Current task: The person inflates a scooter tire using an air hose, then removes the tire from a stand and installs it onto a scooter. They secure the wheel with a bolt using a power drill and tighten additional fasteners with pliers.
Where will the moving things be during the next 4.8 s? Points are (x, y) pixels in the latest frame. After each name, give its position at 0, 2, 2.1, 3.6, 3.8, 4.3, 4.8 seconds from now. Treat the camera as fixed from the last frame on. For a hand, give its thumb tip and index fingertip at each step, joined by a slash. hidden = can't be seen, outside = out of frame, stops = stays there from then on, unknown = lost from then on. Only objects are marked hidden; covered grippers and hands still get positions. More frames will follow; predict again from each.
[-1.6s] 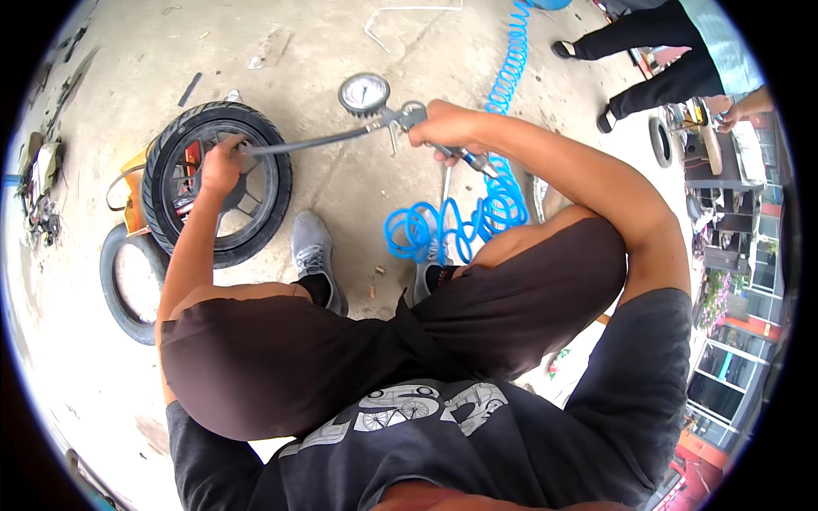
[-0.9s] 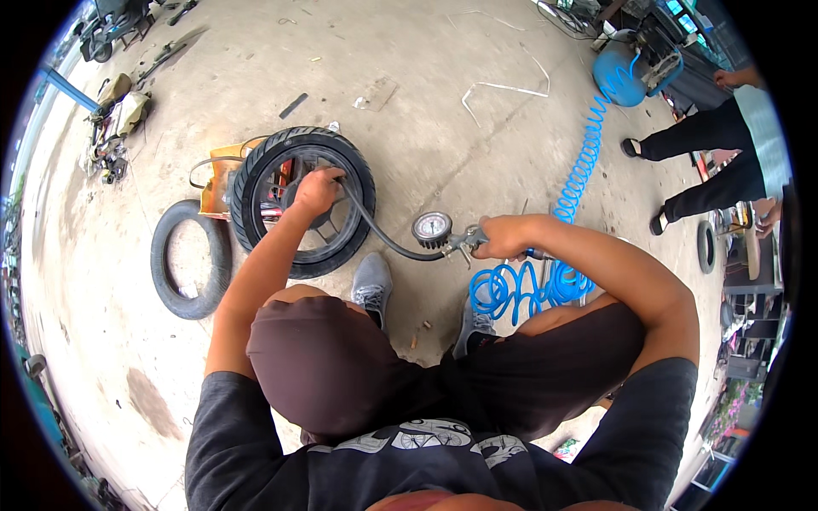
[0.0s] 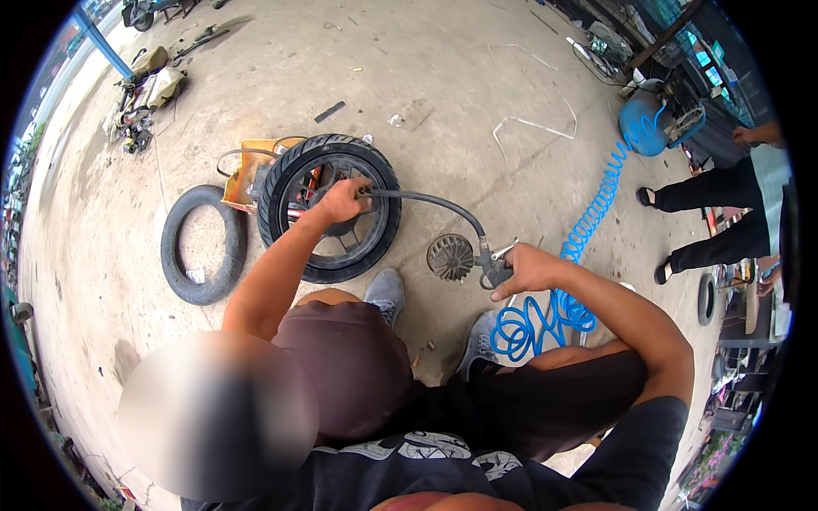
tire inflator gun with gauge and air hose: (489, 266) (496, 228) (495, 229) (491, 237) (490, 236) (492, 234) (497, 228)
right hand: (493, 299)/(503, 284) (521, 270)/(503, 253) (521, 271)/(503, 254) (518, 274)/(500, 261) (517, 273)/(499, 260) stops

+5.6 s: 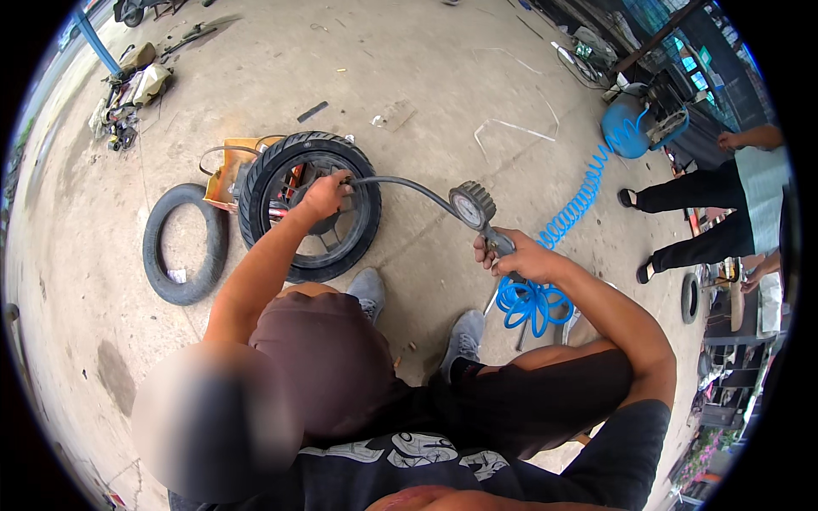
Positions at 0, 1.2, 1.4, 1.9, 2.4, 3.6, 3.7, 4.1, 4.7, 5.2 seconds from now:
tire inflator gun with gauge and air hose: (487, 230) (491, 228) (493, 228) (495, 227) (496, 225) (498, 223) (496, 223) (504, 223) (588, 180) (544, 203)
left hand: (346, 190)/(350, 176) (346, 190)/(348, 176) (346, 190)/(349, 177) (344, 189)/(349, 174) (346, 190)/(349, 177) (348, 192)/(351, 175) (348, 192)/(350, 176) (352, 187)/(351, 174) (290, 147)/(281, 131) (236, 185)/(233, 193)
right hand: (499, 269)/(476, 247) (500, 265)/(474, 241) (502, 264)/(474, 237) (503, 263)/(476, 240) (504, 262)/(475, 238) (504, 258)/(476, 235) (504, 258)/(476, 235) (512, 259)/(484, 235) (582, 216)/(562, 178) (560, 221)/(553, 198)

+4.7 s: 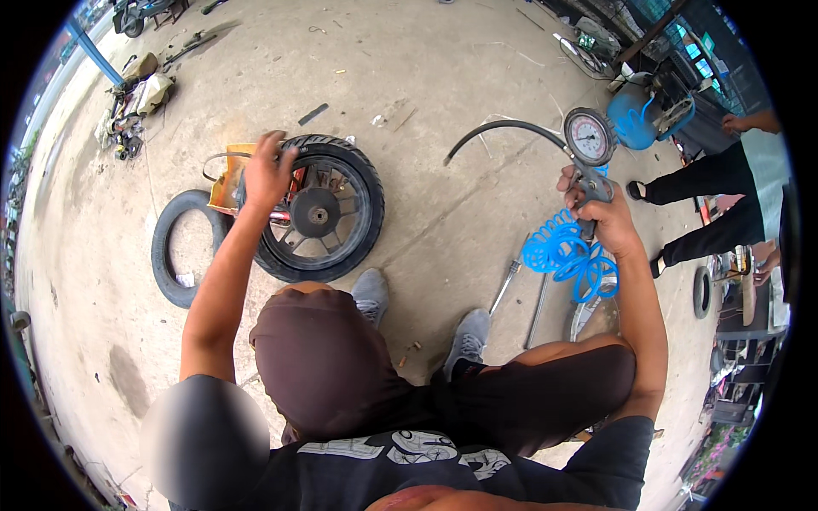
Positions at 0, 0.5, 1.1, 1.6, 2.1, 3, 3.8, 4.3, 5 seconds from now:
scooter wheel with black tire: (314, 208) (313, 211) (315, 210) (341, 195) (360, 187) (359, 183) (363, 185) stops
tire inflator gun with gauge and air hose: (589, 175) (550, 200) (513, 245) stops
left hand: (290, 151)/(280, 135) (240, 190)/(238, 197) (270, 196)/(260, 197) (319, 186)/(290, 165) (350, 173)/(321, 155) (357, 161)/(328, 147) (376, 142)/(331, 135) (380, 149)/(333, 138) (382, 154)/(336, 138)
right hand: (585, 213)/(564, 174) (567, 218)/(559, 194) (527, 263)/(523, 241) (523, 267)/(524, 245) (537, 274)/(544, 265) (574, 341)/(571, 339) (473, 233)/(477, 208) (391, 219)/(396, 178) (388, 218)/(392, 178)

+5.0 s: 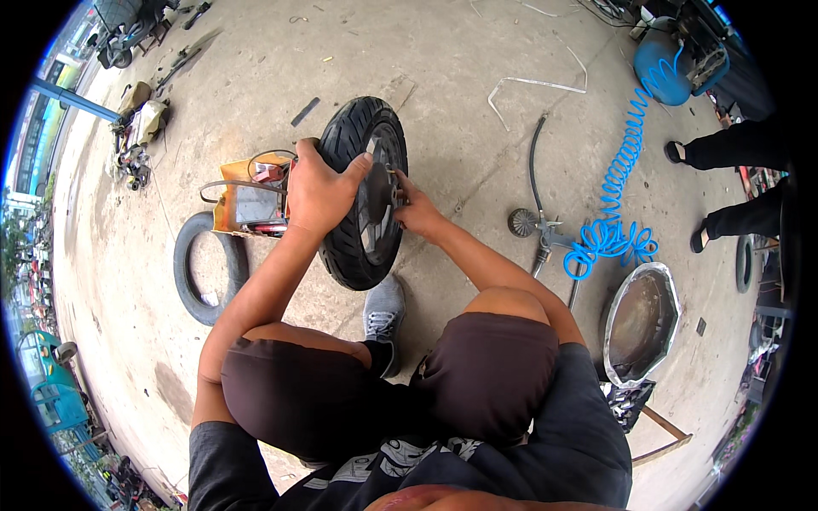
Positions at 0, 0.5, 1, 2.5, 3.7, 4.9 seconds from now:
left hand: (365, 158)/(314, 147) (366, 159)/(315, 147) (365, 158)/(315, 148) (366, 159)/(317, 148) (349, 163)/(305, 148) (352, 186)/(315, 151)
right hand: (397, 215)/(397, 170) (401, 212)/(405, 169) (400, 215)/(401, 171) (412, 208)/(417, 167) (528, 280)/(528, 273) (543, 292)/(550, 288)

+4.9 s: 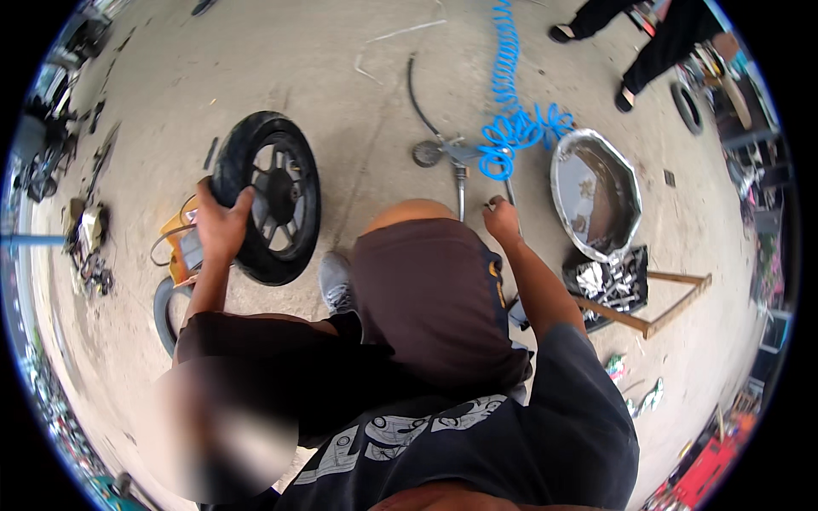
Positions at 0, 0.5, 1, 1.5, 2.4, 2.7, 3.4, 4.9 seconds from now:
left hand: (248, 189)/(213, 178) (251, 188)/(217, 178) (257, 184)/(220, 173) (262, 182)/(224, 174) (262, 180)/(226, 174) stops
right hand: (485, 209)/(491, 202) (470, 187)/(475, 188) (340, 149)/(338, 156) (317, 162)/(317, 165) (308, 165)/(311, 175) stops

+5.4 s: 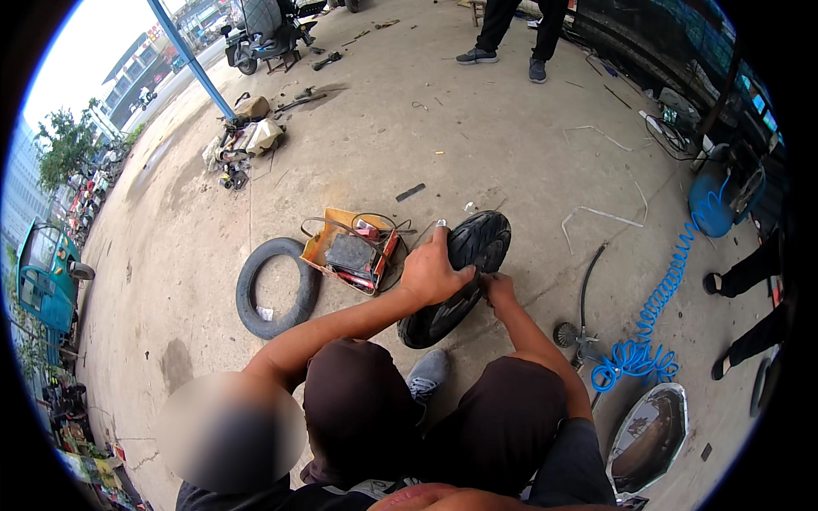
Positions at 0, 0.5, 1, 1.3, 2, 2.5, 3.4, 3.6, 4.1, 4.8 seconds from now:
scooter wheel with black tire: (455, 280) (455, 280) (456, 280) (456, 280) (454, 279) (454, 266) (472, 252) (470, 260) (390, 212) (251, 193)
left hand: (469, 271)/(443, 232) (471, 270)/(442, 232) (470, 270)/(444, 231) (471, 270)/(442, 232) (470, 269)/(444, 230) (464, 245)/(439, 216) (466, 278)/(448, 233) (457, 290)/(442, 250) (346, 265)/(341, 222) (238, 205)/(212, 209)
right hand: (484, 271)/(481, 284) (485, 272)/(481, 284) (484, 271)/(480, 284) (483, 271)/(479, 283) (489, 276)/(485, 286) (511, 290)/(509, 296) (566, 346)/(567, 351) (591, 392)/(590, 397) outside (657, 140)/(663, 141)

